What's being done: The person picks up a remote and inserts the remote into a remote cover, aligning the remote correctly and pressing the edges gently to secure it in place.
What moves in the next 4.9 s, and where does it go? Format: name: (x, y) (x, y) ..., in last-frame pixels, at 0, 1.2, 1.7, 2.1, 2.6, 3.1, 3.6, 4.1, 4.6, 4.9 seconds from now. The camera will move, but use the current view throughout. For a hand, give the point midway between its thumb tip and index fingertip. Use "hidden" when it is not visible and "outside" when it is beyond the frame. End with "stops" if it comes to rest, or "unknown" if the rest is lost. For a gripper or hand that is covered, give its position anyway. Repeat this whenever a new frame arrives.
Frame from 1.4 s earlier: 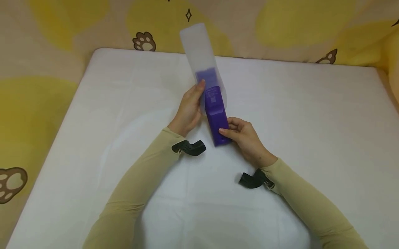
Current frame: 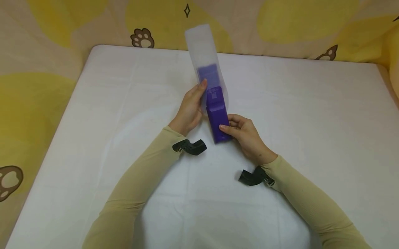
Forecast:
purple remote control: (215, 104) (216, 104) (216, 104) (217, 104) (216, 102) (210, 96) stops

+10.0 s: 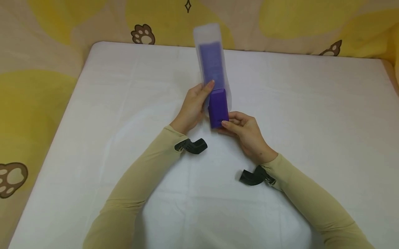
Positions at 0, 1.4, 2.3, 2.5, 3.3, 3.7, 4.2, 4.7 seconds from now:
purple remote control: (215, 86) (205, 85) (208, 86) (208, 86) (209, 85) (209, 85) (211, 84) (213, 83)
translucent silicone remote cover: (213, 71) (202, 73) (205, 74) (206, 74) (207, 76) (208, 77) (210, 78) (213, 79)
left hand: (214, 83) (208, 73) (211, 79) (212, 79) (214, 80) (215, 81) (217, 82) (219, 84)

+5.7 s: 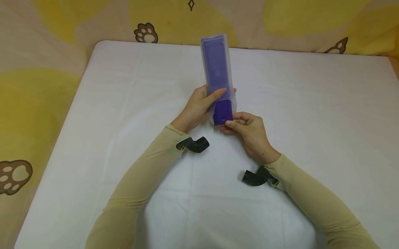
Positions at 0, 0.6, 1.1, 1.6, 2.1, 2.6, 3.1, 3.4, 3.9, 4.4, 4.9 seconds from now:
purple remote control: (218, 82) (218, 84) (216, 82) (216, 83) (225, 91) (229, 95) (240, 77) (239, 78) (235, 82) (237, 83) (240, 83)
translucent silicone remote cover: (219, 80) (218, 82) (216, 81) (216, 83) (225, 90) (229, 94) (240, 76) (239, 77) (235, 82) (237, 83) (240, 83)
right hand: (224, 120) (223, 120) (225, 120) (236, 110) (235, 110) (227, 115) (236, 99) (235, 98) (232, 102) (234, 101) (236, 98)

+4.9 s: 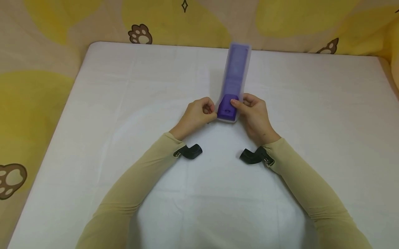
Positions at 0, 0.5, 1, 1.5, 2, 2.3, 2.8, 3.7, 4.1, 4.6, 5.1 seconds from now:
purple remote control: (233, 83) (234, 85) (233, 86) (229, 85) (228, 84) (228, 84) (227, 84) (222, 82) (221, 81) (221, 80) (217, 79)
translucent silicone remote cover: (233, 83) (234, 86) (233, 86) (229, 86) (227, 86) (227, 86) (227, 86) (222, 83) (221, 82) (221, 81) (218, 80)
left hand: (212, 113) (214, 112) (217, 113) (217, 104) (219, 107) (219, 107) (221, 107) (217, 103) (216, 102) stops
right hand: (230, 99) (231, 98) (230, 99) (227, 99) (226, 102) (226, 103) (225, 104) (225, 102) (226, 103) (227, 107) (226, 108)

